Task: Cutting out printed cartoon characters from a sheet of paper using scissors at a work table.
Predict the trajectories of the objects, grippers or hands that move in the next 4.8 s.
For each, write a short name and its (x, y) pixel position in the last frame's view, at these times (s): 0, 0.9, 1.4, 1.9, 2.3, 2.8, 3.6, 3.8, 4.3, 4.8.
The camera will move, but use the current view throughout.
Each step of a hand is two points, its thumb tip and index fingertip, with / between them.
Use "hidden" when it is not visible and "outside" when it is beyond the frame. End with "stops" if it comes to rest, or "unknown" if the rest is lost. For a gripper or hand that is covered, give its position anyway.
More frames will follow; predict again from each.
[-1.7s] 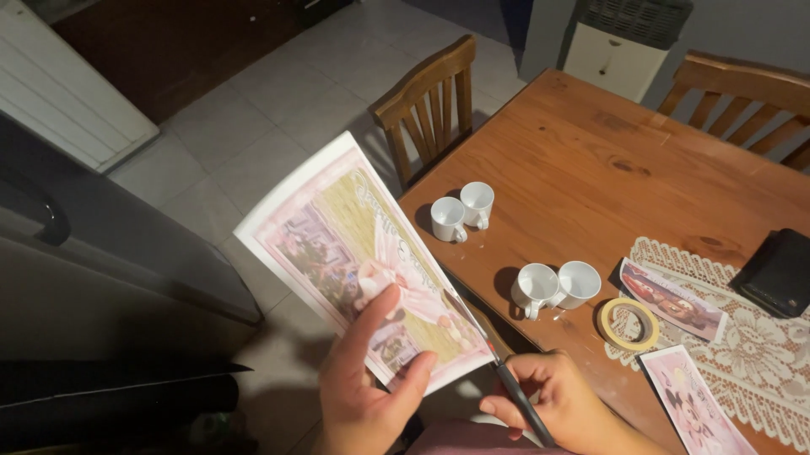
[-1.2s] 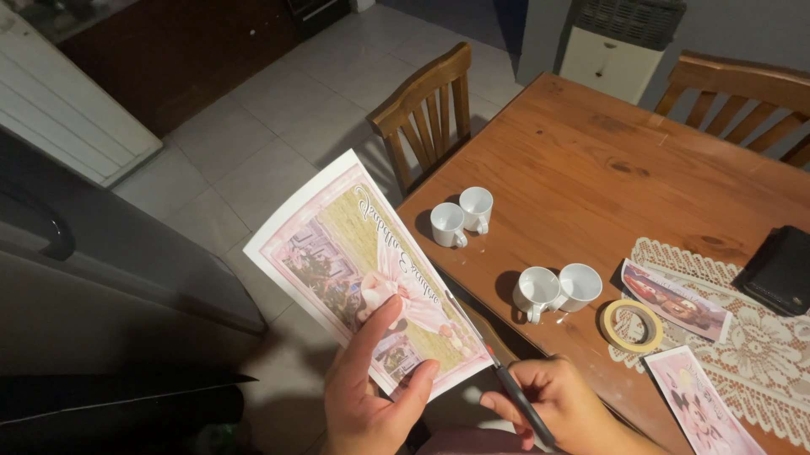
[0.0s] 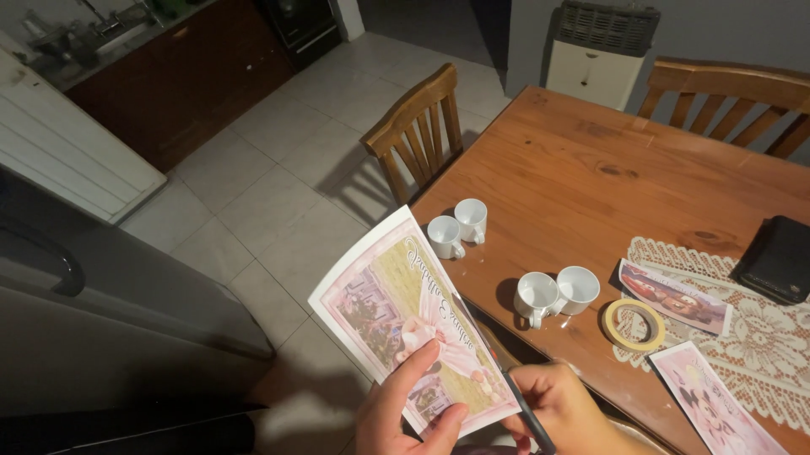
black-handled scissors: (506, 377) (508, 382) (509, 379) (508, 369) (506, 359) (506, 349) (473, 251) (516, 219) (493, 277) (470, 363)
printed sheet with a girl's photo: (414, 326) (422, 363) (424, 366) (441, 372) (443, 368) (451, 366) (445, 367) (419, 293) (356, 265) (285, 262)
left hand: (456, 405)/(436, 351) (424, 378)/(370, 323) (430, 381)/(378, 328) (441, 384)/(398, 332) (447, 384)/(404, 329) (453, 384)/(416, 328) (429, 368)/(456, 352) (364, 314)/(370, 286) (396, 312)/(384, 284) (378, 347)/(326, 282)
right hand: (492, 415)/(506, 422) (491, 435)/(501, 425) (490, 421)/(509, 426) (492, 411)/(497, 409) (491, 404)/(501, 403) (486, 390)/(493, 393) (465, 304)/(473, 297) (480, 267)/(499, 273) (453, 326)/(458, 342) (469, 435)/(465, 402)

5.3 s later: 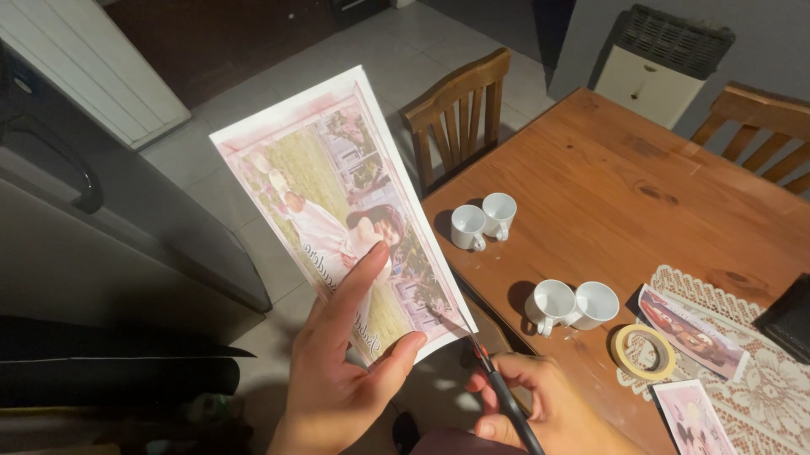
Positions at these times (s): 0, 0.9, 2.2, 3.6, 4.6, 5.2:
printed sheet with a girl's photo: (342, 221) (337, 228) (340, 233) (339, 229) (354, 253) (379, 269)
left hand: (415, 335)/(384, 254) (411, 342)/(376, 257) (410, 343)/(374, 258) (413, 340)/(374, 258) (429, 362)/(392, 282) (442, 375)/(414, 297)
right hand: (472, 426)/(477, 399) (474, 434)/(477, 408) (472, 433)/(479, 410) (472, 409)/(497, 417) (465, 399)/(507, 414) (463, 391)/(492, 410)

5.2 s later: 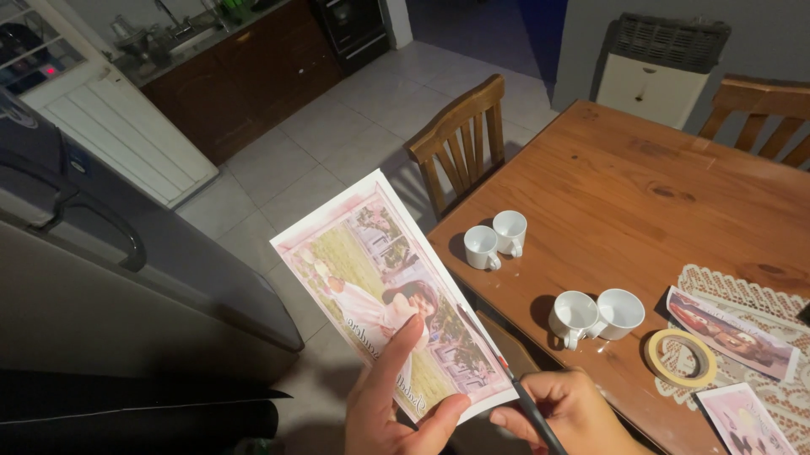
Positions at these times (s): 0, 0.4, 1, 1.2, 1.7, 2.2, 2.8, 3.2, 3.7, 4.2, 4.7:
black-handled scissors: (513, 379) (520, 379) (511, 379) (514, 381) (515, 382) (519, 380) (522, 378) (525, 377) (523, 377) (506, 370) (489, 374)
printed sheet with a girl's photo: (392, 301) (412, 309) (405, 327) (417, 338) (418, 345) (434, 357) (448, 366) (457, 373) (460, 378) (451, 382) (427, 378)
left hand: (462, 398)/(427, 324) (474, 408)/(440, 331) (420, 357)/(374, 305) (424, 364)/(378, 314) (430, 371)/(385, 322) (448, 379)/(402, 329) (466, 387)/(421, 336) (472, 396)/(434, 342) (468, 406)/(438, 350) (461, 408)/(428, 352) (429, 392)/(392, 348)
right hand: (490, 415)/(522, 433) (492, 411)/(526, 429) (492, 413)/(533, 429) (498, 426)/(524, 428) (517, 424)/(519, 430) (492, 427)/(501, 423) (494, 421)/(501, 422) (493, 421)/(500, 419) (484, 421)/(485, 414) (467, 413)/(466, 408) (467, 401)/(487, 403)

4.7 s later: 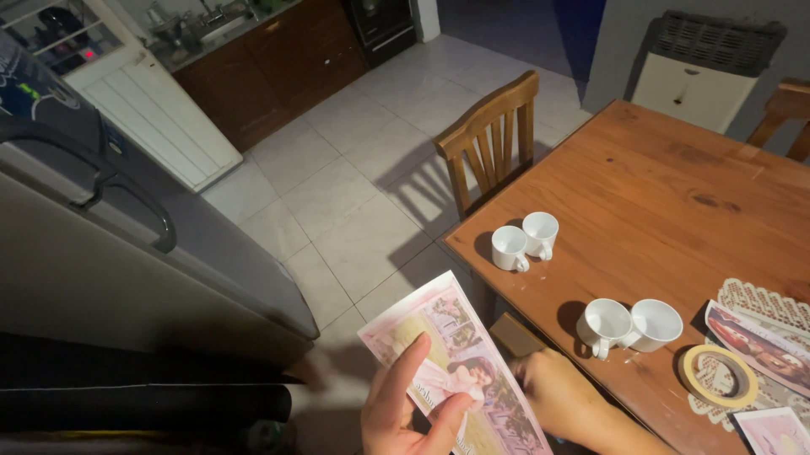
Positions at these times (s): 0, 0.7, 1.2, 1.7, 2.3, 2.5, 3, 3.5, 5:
black-handled scissors: (519, 377) (563, 407) (537, 409) (580, 382) (790, 378) outside outside outside (628, 388)
printed sheet with a girl's photo: (456, 377) (448, 305) (450, 285) (417, 290) (634, 346) (751, 332) (794, 351) (791, 358) (791, 358)
pink Minnie Mouse print: (773, 434) (773, 434) (773, 434) (773, 434) (773, 434) (773, 434) (773, 434) (773, 434) (498, 290)
thin white paper strip: (535, 337) (542, 336) (544, 329) (536, 349) (537, 354) (518, 348) hidden hidden hidden
left hand: (463, 391)/(428, 344) (454, 325)/(413, 284) (460, 308)/(437, 280) (447, 301)/(414, 279) (600, 373)/(595, 321) (536, 352)/(529, 318) (511, 345)/(514, 345) (417, 364)/(406, 346) (512, 344)/(506, 325)
right hand: (495, 402)/(516, 406) (570, 414)/(571, 388) (563, 408)/(535, 370) (568, 428)/(567, 392) (701, 394)/(716, 383) outside outside outside (617, 436)/(601, 417)

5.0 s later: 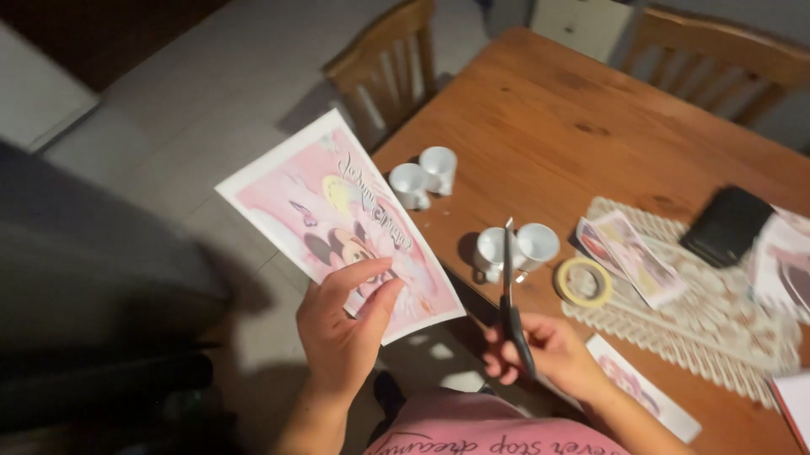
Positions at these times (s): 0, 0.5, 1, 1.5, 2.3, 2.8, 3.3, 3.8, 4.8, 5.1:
black-handled scissors: (510, 307) (445, 326) (435, 330) (439, 332) (445, 328) (450, 324) (452, 323) (457, 326) (462, 319) (452, 317)
pink Minnie Mouse print: (344, 230) (289, 217) (265, 216) (269, 215) (265, 220) (271, 224) (306, 240) (320, 249) (363, 277) (361, 288)
left hand: (395, 283)/(385, 265) (349, 293)/(333, 293) (329, 303)/(313, 278) (335, 305)/(321, 279) (340, 306)/(322, 279) (338, 308)/(320, 282) (356, 320)/(348, 297) (368, 324)/(362, 302) (404, 350)/(398, 322) (345, 331)/(322, 292)
right hand: (500, 351)/(488, 336) (455, 386)/(443, 357) (458, 398)/(437, 364) (455, 396)/(441, 365) (452, 384)/(447, 368) (456, 378)/(454, 371) (455, 381)/(459, 373) (455, 378)/(470, 378) (460, 365)/(467, 372) (461, 365)/(470, 372)

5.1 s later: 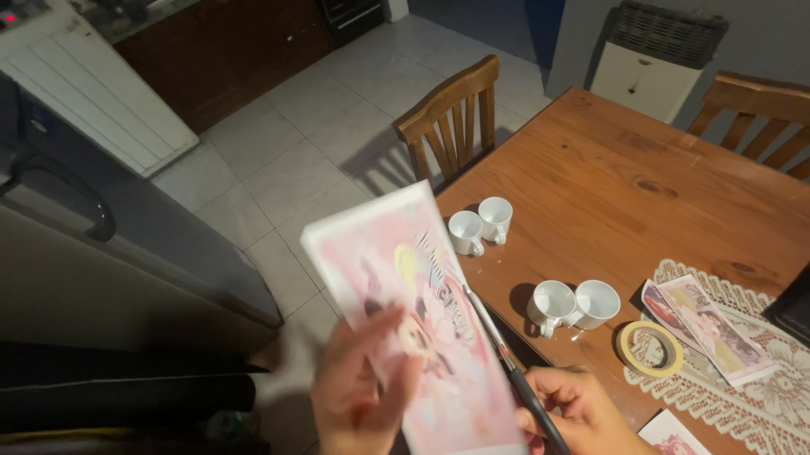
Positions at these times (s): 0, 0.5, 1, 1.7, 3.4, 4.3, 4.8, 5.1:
black-handled scissors: (510, 363) (522, 370) (522, 370) (530, 365) (573, 230) (460, 389) stops
pink Minnie Mouse print: (418, 325) (439, 349) (439, 352) (468, 362) (438, 252) (303, 242) (312, 243) (310, 244)
left hand: (417, 360)/(402, 320) (436, 367)/(416, 320) (439, 370)/(414, 323) (463, 386)/(449, 338) (431, 358)/(425, 325) (369, 352)/(308, 306) (378, 353)/(319, 308) (377, 354)/(318, 310)
right hand: (518, 414)/(527, 422) (521, 410)/(533, 417) (519, 405)/(535, 419) (524, 397)/(526, 405) (504, 277)/(508, 267) outside/(466, 431) outside/(469, 425) outside/(471, 425)

